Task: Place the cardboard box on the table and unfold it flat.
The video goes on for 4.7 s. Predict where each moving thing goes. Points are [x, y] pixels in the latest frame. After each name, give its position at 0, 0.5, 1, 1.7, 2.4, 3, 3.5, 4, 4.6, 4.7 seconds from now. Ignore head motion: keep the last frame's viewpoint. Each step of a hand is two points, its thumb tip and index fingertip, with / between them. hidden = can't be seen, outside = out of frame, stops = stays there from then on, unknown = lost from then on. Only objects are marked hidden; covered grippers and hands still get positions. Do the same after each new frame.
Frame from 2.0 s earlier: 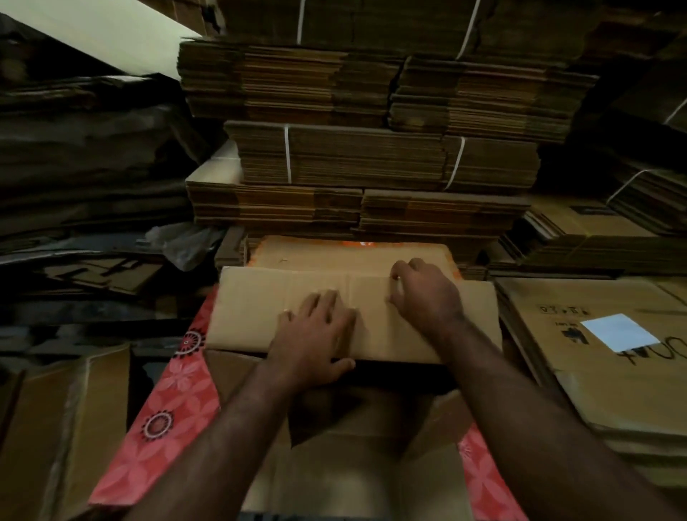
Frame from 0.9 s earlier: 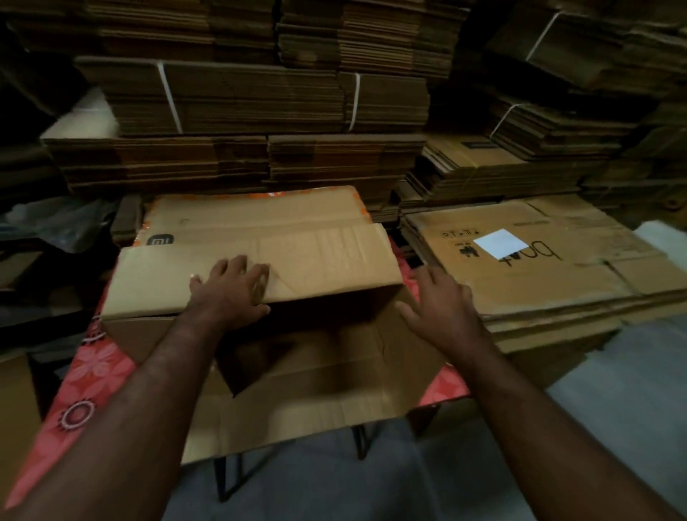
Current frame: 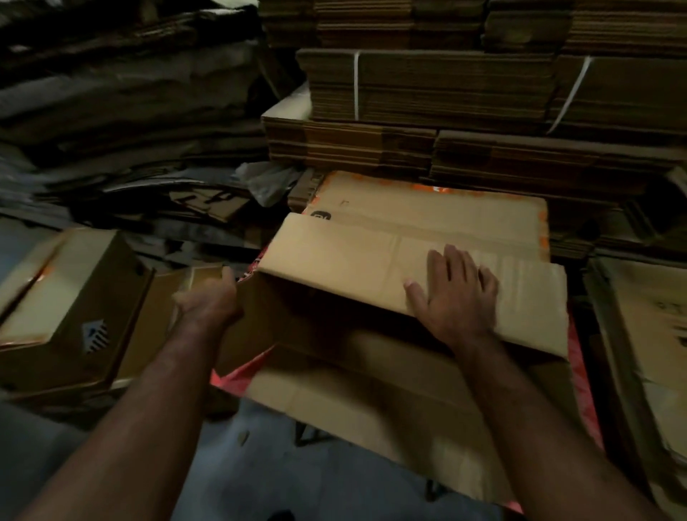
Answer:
cardboard box with white shipping labels: [403, 306] [386, 277] [282, 261] [325, 307] [369, 320] [389, 327] [390, 329] [304, 313] [551, 333] outside
left hand: [241, 307]/[228, 279] [306, 264]/[291, 269] [226, 249]/[224, 253] [215, 303]/[227, 323] [322, 410]/[331, 372] [260, 368]/[278, 389] [298, 347]/[302, 355] [254, 294]/[245, 294] [358, 250]/[333, 249] [423, 262]/[403, 260]
right hand: [413, 283]/[436, 257] [421, 247]/[463, 244] [310, 235]/[338, 227] [301, 395]/[311, 371] [416, 428]/[422, 434] [442, 413]/[436, 411] [438, 413]/[434, 411] [453, 342]/[458, 338] outside outside

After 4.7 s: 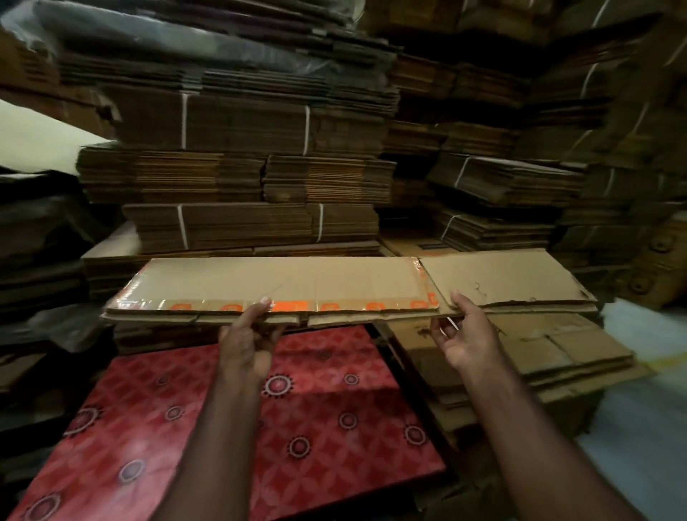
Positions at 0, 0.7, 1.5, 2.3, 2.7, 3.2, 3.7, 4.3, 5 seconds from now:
cardboard box with white shipping labels: [352, 284] [497, 288] [507, 319] [464, 328] stops
left hand: [271, 303]/[261, 304] [466, 322]/[458, 321] [461, 372]/[449, 369] [315, 363]/[302, 357] outside outside outside outside outside
right hand: [446, 292]/[445, 298] [563, 304]/[554, 311] [547, 361]/[564, 361] [345, 356]/[339, 336] outside/[19, 499] outside outside outside outside

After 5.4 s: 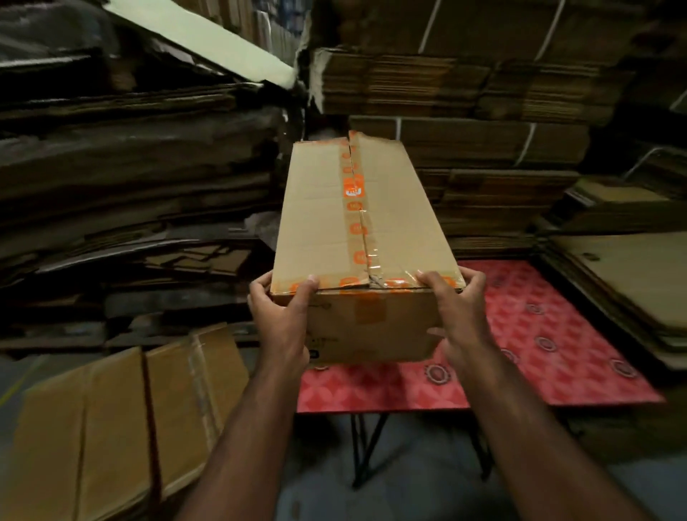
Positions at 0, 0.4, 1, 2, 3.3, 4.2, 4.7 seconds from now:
cardboard box with striped hazard label: [363, 245] [484, 268] [482, 308] [476, 299] [473, 290] [469, 287] [462, 292]
left hand: [314, 277]/[278, 269] [495, 296]/[458, 289] [507, 328]/[469, 321] [493, 319]/[461, 316] [471, 338]/[449, 316] [521, 359]/[505, 349] [507, 383]/[501, 372]
right hand: [423, 270]/[452, 269] [598, 296]/[624, 293] [582, 331]/[594, 325] [580, 314]/[578, 309] [557, 322]/[577, 308] [535, 295]/[519, 259] [523, 333]/[505, 300]

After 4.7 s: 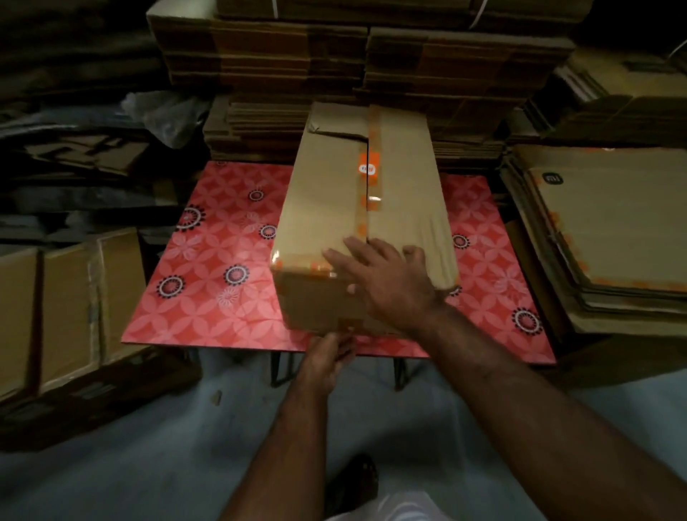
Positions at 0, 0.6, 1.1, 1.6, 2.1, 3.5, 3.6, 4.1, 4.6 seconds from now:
cardboard box with striped hazard label: [365, 215] [362, 221] [361, 206] [361, 212] [334, 182] [369, 215] [371, 216] [385, 214] [392, 212]
left hand: [349, 335]/[348, 322] [308, 193]/[296, 192] [329, 164]/[299, 162] [326, 171]/[290, 173] [370, 120]/[326, 97] [302, 213]/[277, 199] [304, 216]/[276, 197] [307, 203]/[269, 190] [302, 199]/[298, 189]
right hand: [350, 286]/[329, 241] [392, 198]/[423, 176] [390, 170]/[441, 164] [392, 173]/[430, 178] [386, 198]/[393, 200] [342, 208]/[355, 203] [338, 205]/[351, 197] [342, 174]/[351, 168] [347, 162]/[353, 164]

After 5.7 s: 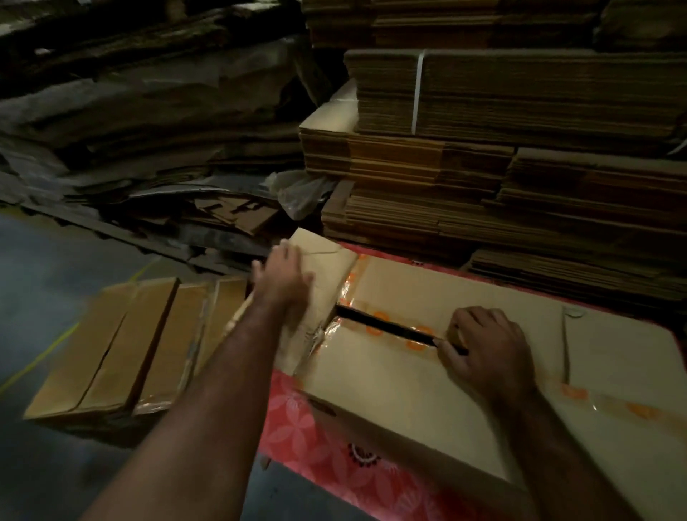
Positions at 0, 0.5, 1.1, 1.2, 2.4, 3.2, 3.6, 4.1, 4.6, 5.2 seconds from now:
cardboard box with striped hazard label: [483, 381] [472, 381] [438, 441] [444, 442] [457, 417] [474, 399] [464, 390] [478, 391] [463, 450] [461, 492]
left hand: [311, 269]/[296, 251] [340, 270]/[343, 278] [359, 393]/[374, 361] [371, 438]/[385, 386] [498, 447]/[480, 371] [470, 410]/[454, 356] [467, 398]/[452, 350] [462, 401]/[450, 374] outside/[455, 476] [322, 408]/[292, 376]
right hand: [441, 343]/[456, 336] [441, 334]/[450, 333] [425, 484]/[439, 432] [419, 505]/[440, 451] outside [511, 331]/[554, 266] [499, 300]/[518, 291] [495, 356]/[532, 306] outside/[451, 510] outside

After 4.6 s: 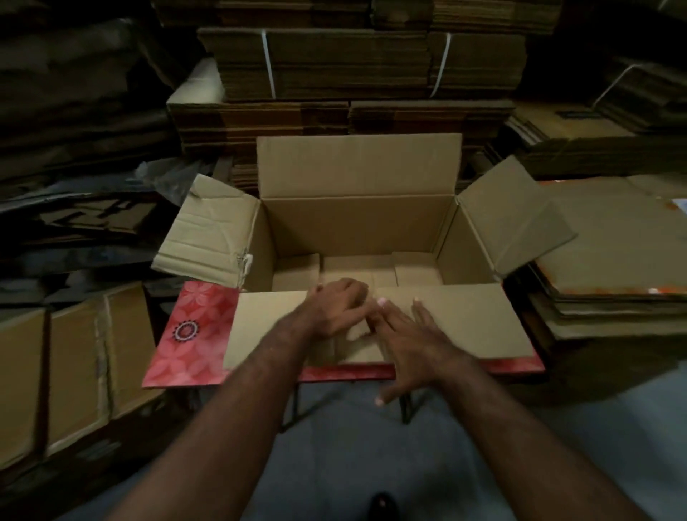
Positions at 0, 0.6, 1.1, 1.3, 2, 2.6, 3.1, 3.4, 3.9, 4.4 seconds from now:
cardboard box with striped hazard label: [363, 263] [363, 264] [365, 252] [365, 254] [372, 249] [365, 262] [356, 261] [349, 267] [359, 274] [361, 261]
left hand: [382, 300]/[365, 292] [272, 256]/[246, 242] [280, 275]/[258, 286] [286, 282]/[257, 291] [287, 217]/[251, 200] [312, 228]/[291, 214] [317, 341]/[323, 264] [314, 348]/[328, 266] [299, 222]/[287, 181] [344, 258]/[341, 221]
right hand: [371, 396]/[366, 301] [465, 254]/[549, 227] [469, 259]/[492, 264] [460, 263]/[488, 267] [451, 214]/[478, 189] [427, 221]/[444, 204] [373, 336]/[384, 265] [381, 348]/[382, 268] [397, 209]/[421, 174] [376, 241]/[397, 209]

